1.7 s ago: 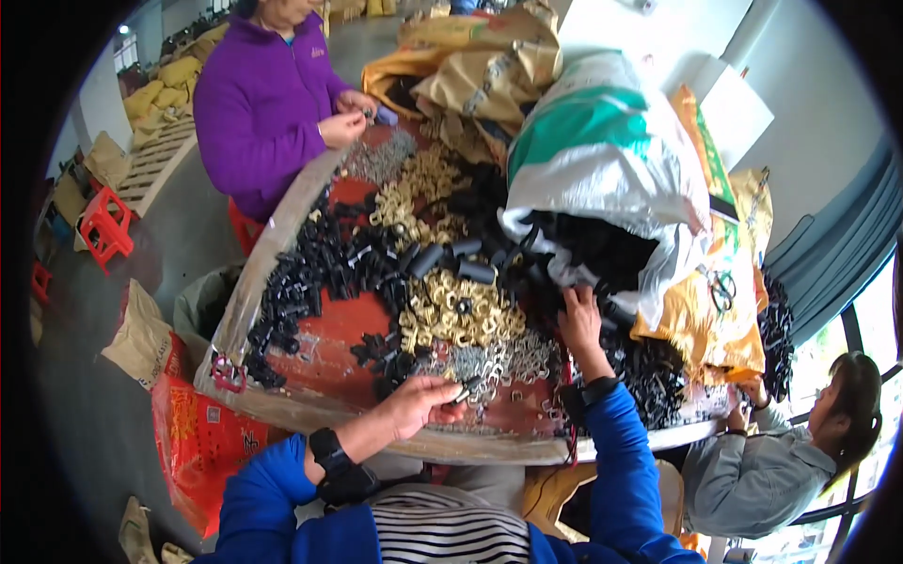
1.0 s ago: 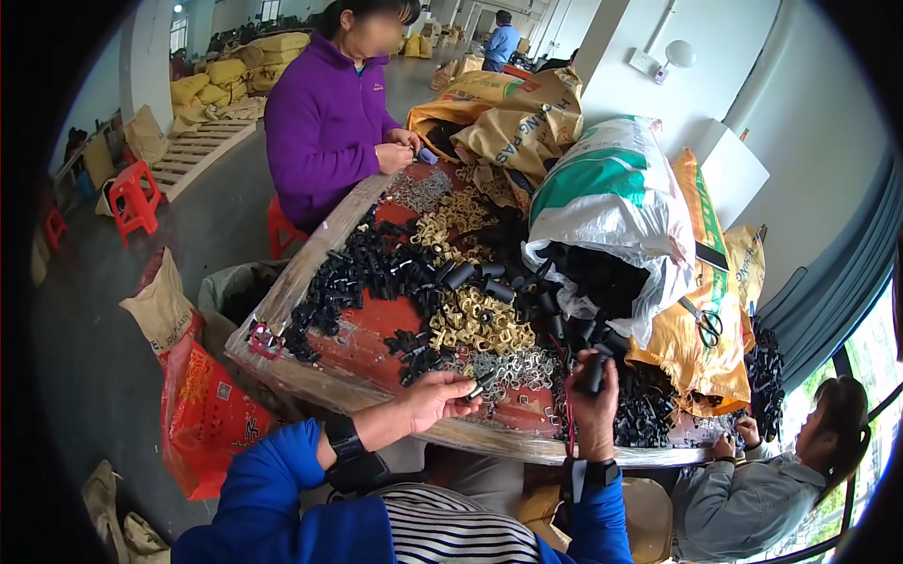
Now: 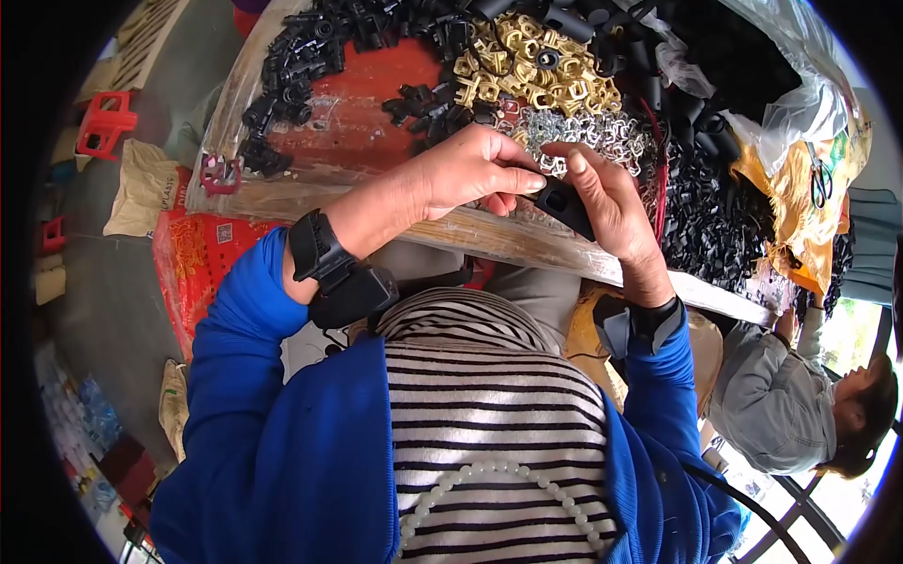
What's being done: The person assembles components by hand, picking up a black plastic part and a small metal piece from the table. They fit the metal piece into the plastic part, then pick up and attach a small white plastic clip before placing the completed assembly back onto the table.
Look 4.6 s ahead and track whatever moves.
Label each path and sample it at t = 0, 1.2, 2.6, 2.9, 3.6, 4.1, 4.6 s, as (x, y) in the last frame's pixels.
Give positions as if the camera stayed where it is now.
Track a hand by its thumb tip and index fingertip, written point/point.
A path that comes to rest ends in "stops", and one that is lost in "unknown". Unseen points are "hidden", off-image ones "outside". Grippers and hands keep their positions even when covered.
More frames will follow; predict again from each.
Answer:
black cylindrical plastic housing: (564, 206) (589, 230) hidden hidden hidden hidden hidden
black plastic insert: hidden hidden (376, 58) (384, 101) (474, 168) (501, 186) (509, 170)
left hand: (542, 180)/(543, 180) (583, 236)/(590, 196) (370, 59)/(365, 40) (369, 82)/(391, 84) (452, 153)/(476, 152) (485, 170)/(507, 183) (486, 165)/(511, 173)
right hand: (578, 154)/(549, 150) (657, 223)/(584, 182) (490, 190)/(487, 182) (486, 182)/(487, 179) (511, 176)/(509, 171) (524, 195)/(515, 190) (538, 195)/(536, 194)

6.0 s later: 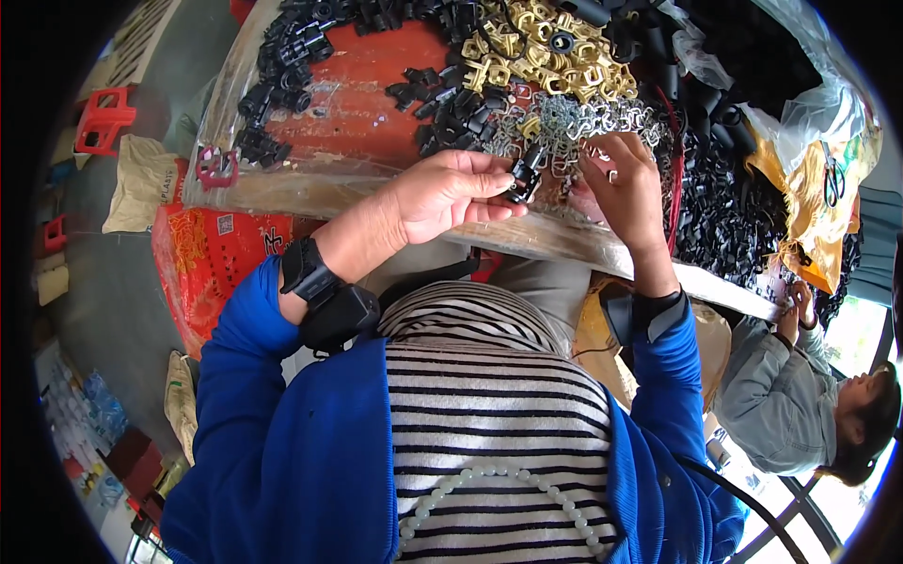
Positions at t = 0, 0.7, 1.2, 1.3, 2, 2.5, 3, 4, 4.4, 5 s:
black plastic insert: (526, 175) (524, 179) (534, 164) (537, 156) (567, 180) (568, 188) (567, 202) (505, 133) (533, 151) (558, 161)
small square silver metal ring: hidden (610, 137) (607, 140) (606, 142) (577, 188) (571, 205) hidden hidden hidden hidden
small brass-colored piece: hidden hidden hidden hidden hidden hidden hidden hidden (552, 173) (570, 173)
left hand: (509, 175)/(523, 178) (505, 180)/(518, 184) (513, 167)/(531, 168) (519, 158)/(532, 162) (541, 180)/(561, 178) (544, 188)/(564, 187) (554, 203)/(565, 205) (487, 142)/(500, 143) (508, 158)/(529, 154) (535, 164)/(554, 158)
right hand: (592, 160)/(597, 149) (616, 141)/(610, 133) (617, 141)/(612, 135) (615, 141)/(611, 137) (597, 193)/(593, 190) (580, 205)/(587, 207) (571, 221)/(595, 188) (536, 121)/(543, 118) (555, 158)/(549, 157) (571, 164)/(567, 150)

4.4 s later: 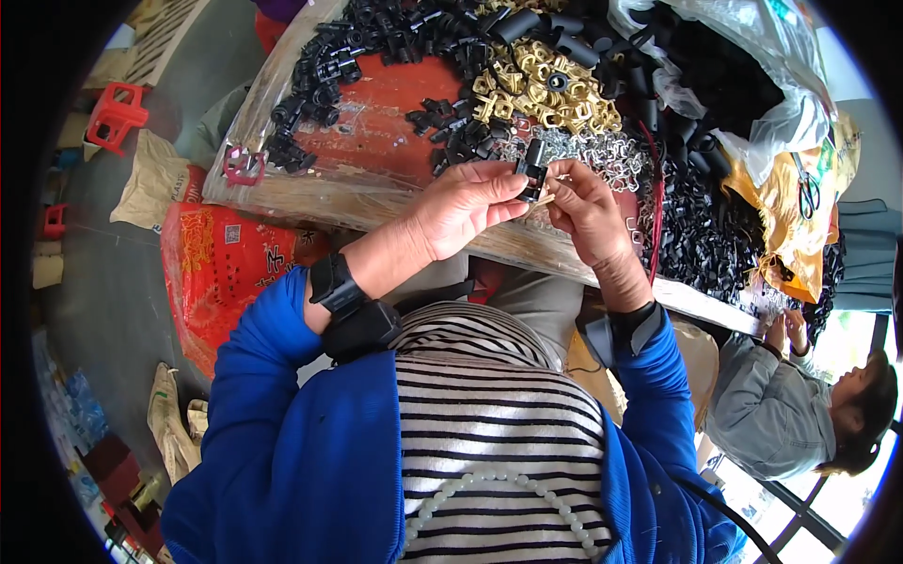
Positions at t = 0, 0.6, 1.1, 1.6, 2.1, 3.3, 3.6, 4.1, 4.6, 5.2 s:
black plastic insert: (532, 172) (553, 183) (559, 192) (559, 224) (552, 196) (576, 189) (576, 196) (582, 233) (551, 177) (577, 203)
small brass-colored piece: (547, 193) (563, 193) (572, 196) (557, 234) (552, 200) (574, 198) (566, 194) (554, 187) (541, 180) (568, 203)
small dark plastic button: hidden hidden hidden hidden hidden (617, 205) (583, 199) hidden hidden hidden
black cylindrical plastic housing: hidden hidden hidden hidden hidden hidden hidden hidden (636, 114) (626, 224)
left hand: (511, 177)/(528, 175) (533, 184)/(549, 180) (540, 188)/(554, 190) (545, 214)/(558, 221) (548, 193)/(556, 200) (565, 191)/(572, 194) (568, 197)/(575, 201) (573, 228)/(581, 240) (546, 179)/(555, 182) (563, 195)/(571, 187)
right hand: (551, 180)/(545, 180) (564, 184)/(560, 174) (587, 193)/(580, 179) (570, 233)/(568, 227) (611, 205)/(618, 199) (626, 210)/(623, 190) (583, 213)/(587, 189) (577, 242)/(596, 222) (638, 117)/(654, 105) (649, 194)/(616, 181)

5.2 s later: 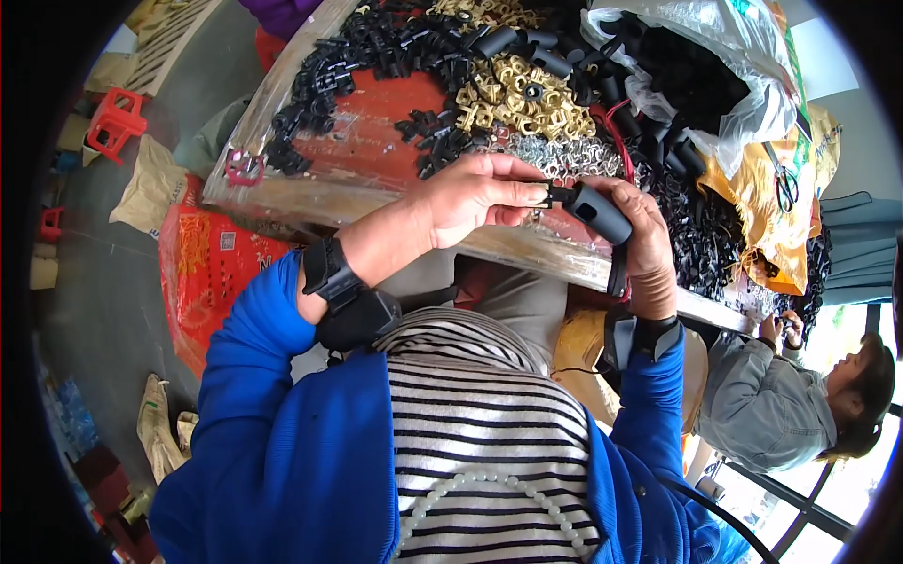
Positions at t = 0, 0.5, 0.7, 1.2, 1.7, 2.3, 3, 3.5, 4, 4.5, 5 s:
black plastic insert: (552, 195) (534, 203) (533, 200) hidden hidden hidden hidden hidden hidden hidden hidden
black cylindrical plastic housing: (600, 214) (564, 221) (559, 216) (545, 231) (607, 267) hidden hidden hidden hidden hidden hidden
black plastic insert: hidden hidden hidden hidden hidden hidden (403, 112) (418, 133) (424, 136) (424, 135) (505, 175)
left hand: (538, 186)/(546, 181) (537, 198)/(539, 195) (535, 193)/(536, 194) (525, 200)/(529, 200) (528, 214)/(524, 206) (422, 100)/(415, 91) (406, 122)/(409, 98) (414, 145)/(420, 120) (413, 143)/(413, 123) (445, 150)/(432, 148) (519, 193)/(514, 187)
right hand: (619, 184)/(589, 176) (595, 189)/(562, 187) (585, 188)/(554, 188) (570, 212)/(546, 183) (598, 286)/(603, 237) (684, 363)/(691, 362) (546, 219)/(546, 207) (541, 228)/(540, 221) (539, 226)/(537, 217) (536, 219)/(535, 211) (533, 208)/(535, 204)

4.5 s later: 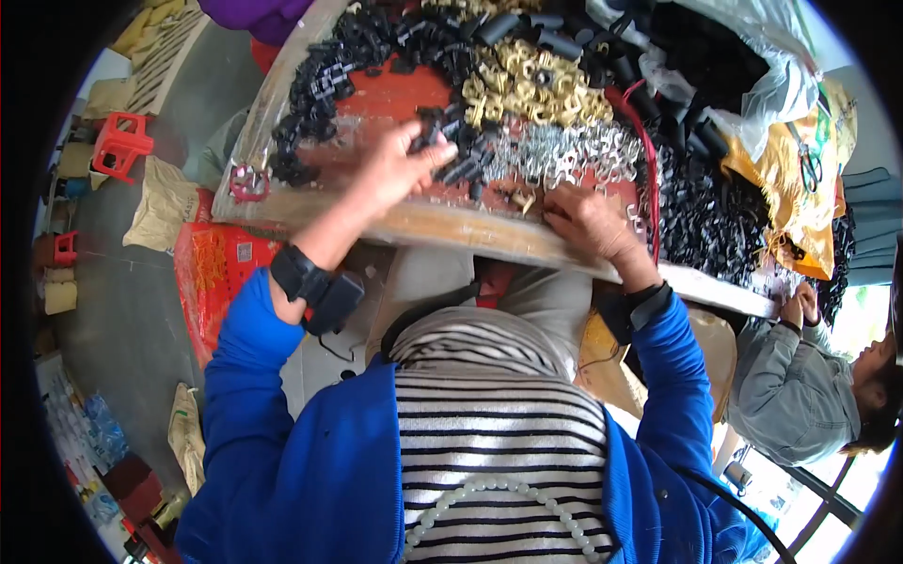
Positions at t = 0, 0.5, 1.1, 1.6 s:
black plastic insert: (429, 135) (518, 170) (525, 172) (512, 154)
left hand: (452, 149)/(439, 148) (534, 189)/(529, 182) (545, 186)/(541, 178) (535, 169)/(532, 166)

